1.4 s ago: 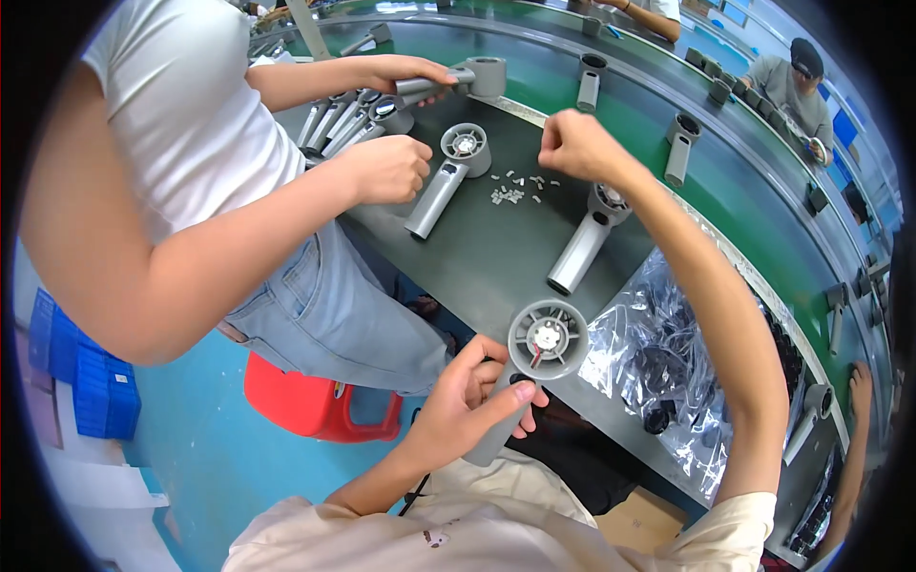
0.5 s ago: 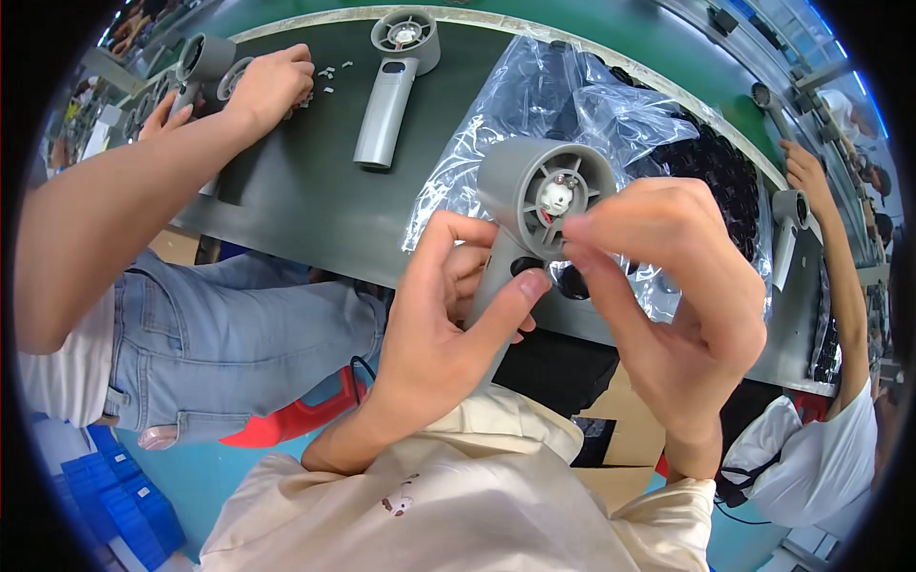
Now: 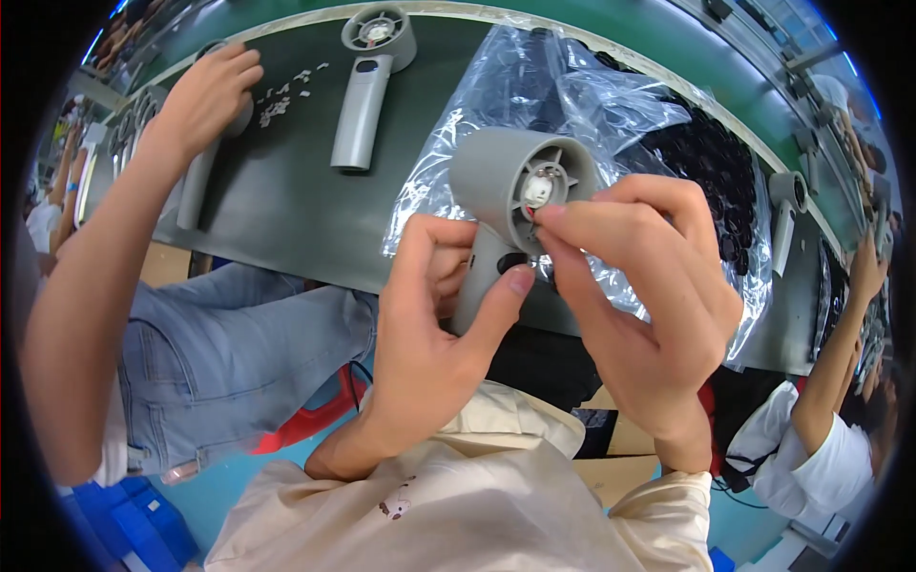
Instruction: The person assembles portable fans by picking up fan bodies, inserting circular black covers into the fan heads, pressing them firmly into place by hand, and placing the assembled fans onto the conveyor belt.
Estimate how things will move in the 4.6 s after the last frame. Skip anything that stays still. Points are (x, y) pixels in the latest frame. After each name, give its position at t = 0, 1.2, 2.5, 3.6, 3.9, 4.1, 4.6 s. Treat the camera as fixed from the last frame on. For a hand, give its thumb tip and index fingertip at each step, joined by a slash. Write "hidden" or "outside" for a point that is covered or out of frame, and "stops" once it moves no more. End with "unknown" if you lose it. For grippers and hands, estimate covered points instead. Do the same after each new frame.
gray portable fan body: (508, 214) (594, 232) (613, 287) (607, 293) (605, 264) (658, 275) (637, 275)
round black fan cover: hidden (721, 249) (702, 283) (672, 295) (650, 243) (693, 267) (628, 326)
left hand: (527, 280)/(490, 248) (561, 228)/(565, 244) (655, 369)/(543, 154) (637, 362)/(551, 166) (630, 316)/(554, 151) (655, 345)/(591, 148) (623, 374)/(552, 164)
right hand: (579, 242)/(574, 219) (715, 239)/(727, 235) (677, 339)/(738, 247) (652, 333)/(695, 260) (646, 298)/(673, 220) (728, 313)/(696, 203) (597, 393)/(699, 224)

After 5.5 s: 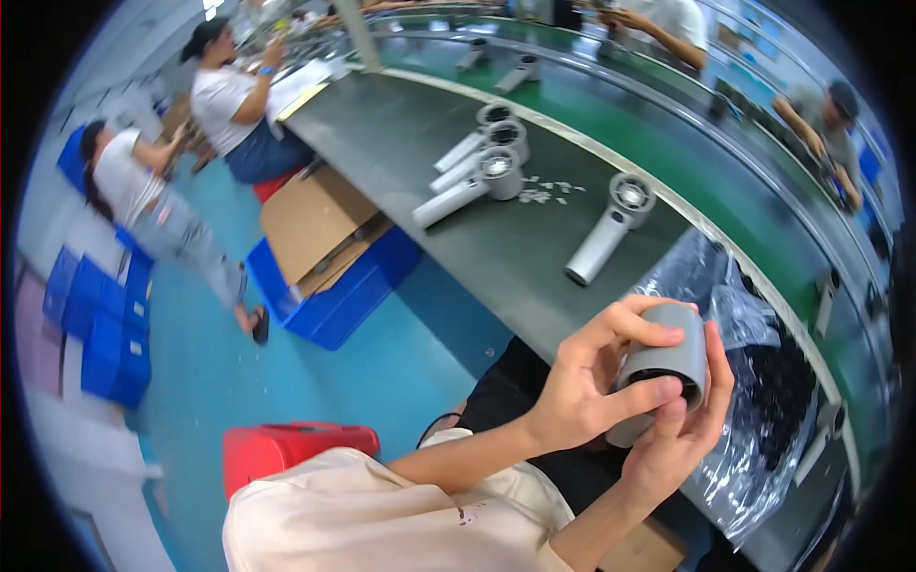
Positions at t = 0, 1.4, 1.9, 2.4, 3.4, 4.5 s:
gray portable fan body: (658, 369) (479, 226) (448, 298) (546, 359) (574, 377) (524, 260)
round black fan cover: (664, 389) hidden hidden hidden (606, 355) hidden
left hand: (669, 397)/(668, 338) (310, 271)/(341, 281) (307, 273)/(349, 286) (529, 335)/(545, 255) (563, 290)/(578, 301) (348, 261)/(394, 272)
right hand: (668, 399)/(713, 330) (439, 290)/(469, 283) (431, 326)/(445, 334) (501, 381)/(504, 394) (605, 400)/(555, 466) (472, 318)/(484, 304)

